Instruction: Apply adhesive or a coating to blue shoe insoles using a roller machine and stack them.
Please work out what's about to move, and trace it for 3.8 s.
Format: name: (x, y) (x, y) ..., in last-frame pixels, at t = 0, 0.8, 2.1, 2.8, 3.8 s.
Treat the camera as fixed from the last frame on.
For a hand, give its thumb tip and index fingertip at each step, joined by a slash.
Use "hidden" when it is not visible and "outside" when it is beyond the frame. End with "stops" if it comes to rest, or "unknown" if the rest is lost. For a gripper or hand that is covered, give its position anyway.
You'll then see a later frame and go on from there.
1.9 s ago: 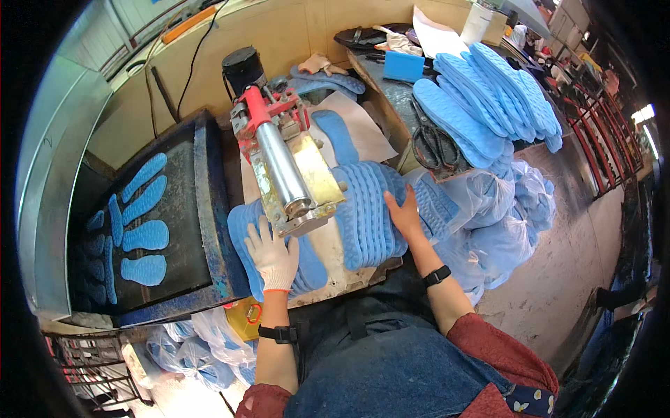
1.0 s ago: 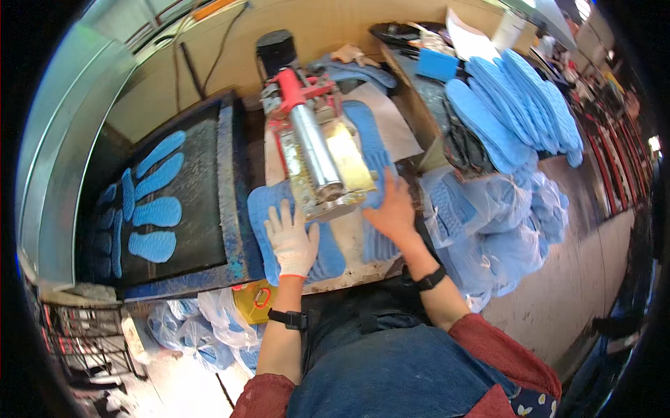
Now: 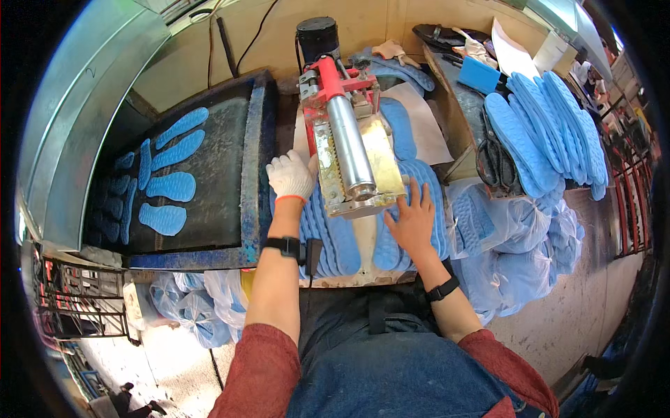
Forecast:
blue shoe insole: hidden hidden (417, 205) (451, 194) (330, 207)
left hand: (314, 164)/(293, 154) (330, 174)/(309, 152) (344, 211)/(336, 183) (323, 206)/(305, 182) (292, 198)/(328, 186)

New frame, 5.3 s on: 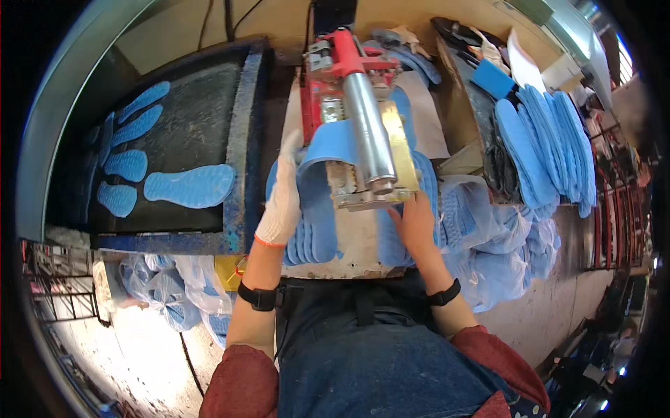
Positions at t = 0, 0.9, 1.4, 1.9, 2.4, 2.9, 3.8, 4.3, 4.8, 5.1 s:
blue shoe insole: (329, 144) (193, 138) (165, 145) stops
blue shoe insole: hidden hidden (390, 132) (337, 152) (234, 132) (186, 110) (182, 104) stops
blue shoe insole: hidden hidden hidden hidden hidden (422, 156) (336, 150) (236, 113) (213, 79) (185, 80)
left hand: (289, 153)/(300, 132) (162, 129)/(173, 127) (296, 121)/(286, 78) (286, 159)/(310, 143) (197, 117)/(217, 105) (161, 96)/(160, 105) (300, 156)/(310, 138) (203, 95)/(233, 86) (203, 58)/(211, 63) (293, 145)/(263, 125)
right hand: (398, 201)/(407, 188) (403, 211)/(407, 199) (431, 155)/(419, 124) (390, 207)/(386, 206) (347, 206)/(367, 182) (408, 190)/(415, 171) (407, 199)/(411, 178) (401, 208)/(406, 188) (408, 219)/(418, 198) (396, 206)/(408, 184)

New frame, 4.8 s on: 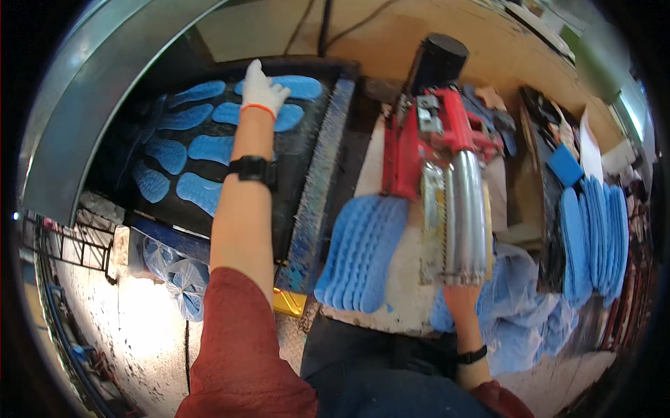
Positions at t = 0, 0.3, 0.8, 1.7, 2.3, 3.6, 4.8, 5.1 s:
blue shoe insole: (281, 88) (236, 98) stops
blue shoe insole: hidden hidden hidden hidden hidden (399, 319) (378, 229) (391, 178)
stack of blue insoles: (445, 308) (445, 308) (472, 285) (468, 292) stops
left hand: (275, 62)/(279, 69) (373, 198)/(342, 164) (378, 245)/(346, 204) (393, 252)/(388, 219) (325, 90)/(312, 85) (395, 275)/(397, 265) (369, 216)/(374, 184) (393, 193)/(387, 169)
right hand: (448, 277)/(464, 260) (445, 267)/(461, 249) (453, 270)/(490, 252) (423, 267)/(438, 244) (427, 267)/(441, 247) (421, 292)/(415, 281) (443, 262)/(444, 259) (442, 262)/(444, 261)

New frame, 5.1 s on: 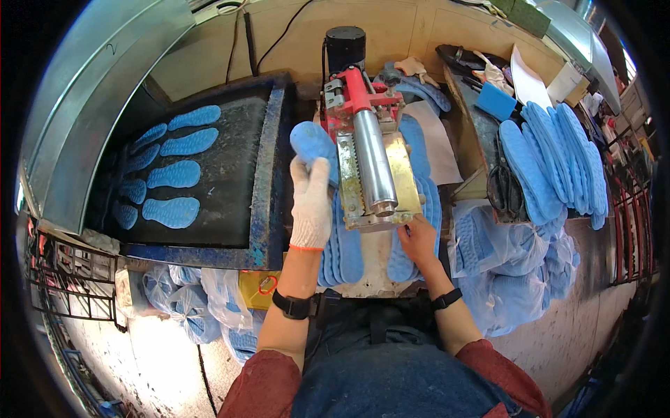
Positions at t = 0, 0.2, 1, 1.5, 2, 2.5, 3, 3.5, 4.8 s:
blue shoe insole: (315, 152) (317, 163) (287, 190) (331, 163) (300, 254) (330, 261) (453, 193) (390, 164) (224, 197)
left hand: (316, 162)/(313, 146) (317, 178)/(320, 165) (302, 200)/(300, 186) (329, 179)/(336, 164) (273, 227)/(277, 200) (320, 261)/(323, 238) (238, 256)/(256, 192) (340, 146)/(338, 107) (194, 194)/(185, 200)
right hand: (402, 223)/(403, 222) (401, 223)/(404, 223) (402, 224)/(403, 222) (402, 222)/(404, 221) (395, 249)/(383, 244) (369, 275)/(326, 264) (448, 237)/(445, 204) (421, 176)/(420, 139) (440, 207)/(445, 186)

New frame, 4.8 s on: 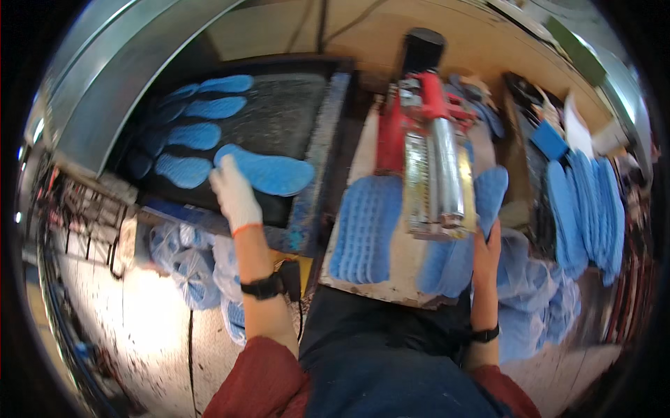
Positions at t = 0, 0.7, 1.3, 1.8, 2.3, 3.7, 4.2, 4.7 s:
blue shoe insole: (489, 201) (424, 173) (324, 188) (261, 138) (268, 134) stops
blue shoe insole: hidden hidden hidden (479, 204) (451, 175) (290, 101) (282, 101) (282, 101)
blue shoe insole: hidden hidden hidden hidden hidden (492, 202) (434, 170) (401, 188)
left hand: (233, 161)/(219, 164) (374, 145)/(385, 130) (278, 156)/(289, 151) (226, 112)/(223, 123) (395, 118)/(408, 107) (262, 73)/(264, 79) (406, 106)/(406, 88) (356, 197)/(378, 191)
right hand: (478, 228)/(487, 208) (466, 226)/(475, 213) (440, 241)/(448, 229) (471, 220)/(474, 209) (486, 210)/(496, 186) (475, 224)/(479, 210) (476, 197)/(477, 173) (434, 246)/(439, 231)

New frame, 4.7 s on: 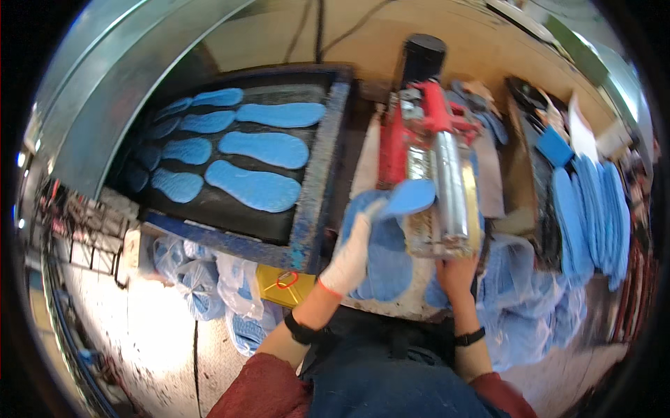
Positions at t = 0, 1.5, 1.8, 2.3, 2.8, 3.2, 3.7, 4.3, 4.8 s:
blue shoe insole: (403, 201) (286, 88) stops
stack of blue insoles: (445, 277) (459, 255) (452, 252) (451, 253) stops
left hand: (356, 213)/(380, 204) (366, 224)/(345, 199) (373, 231)/(351, 207) (384, 221)/(372, 205) (399, 224)/(382, 219) (399, 225)/(387, 220) (393, 228)/(386, 213) (382, 229)/(382, 208) (383, 227)/(379, 207)
right hand: (438, 256)/(442, 241) (445, 248)/(477, 234) (425, 248)/(464, 220) (430, 240)/(456, 221) (417, 239)/(432, 219) (417, 239)/(433, 220) (419, 239)/(431, 222) (447, 244)/(452, 225) (444, 244)/(449, 228)

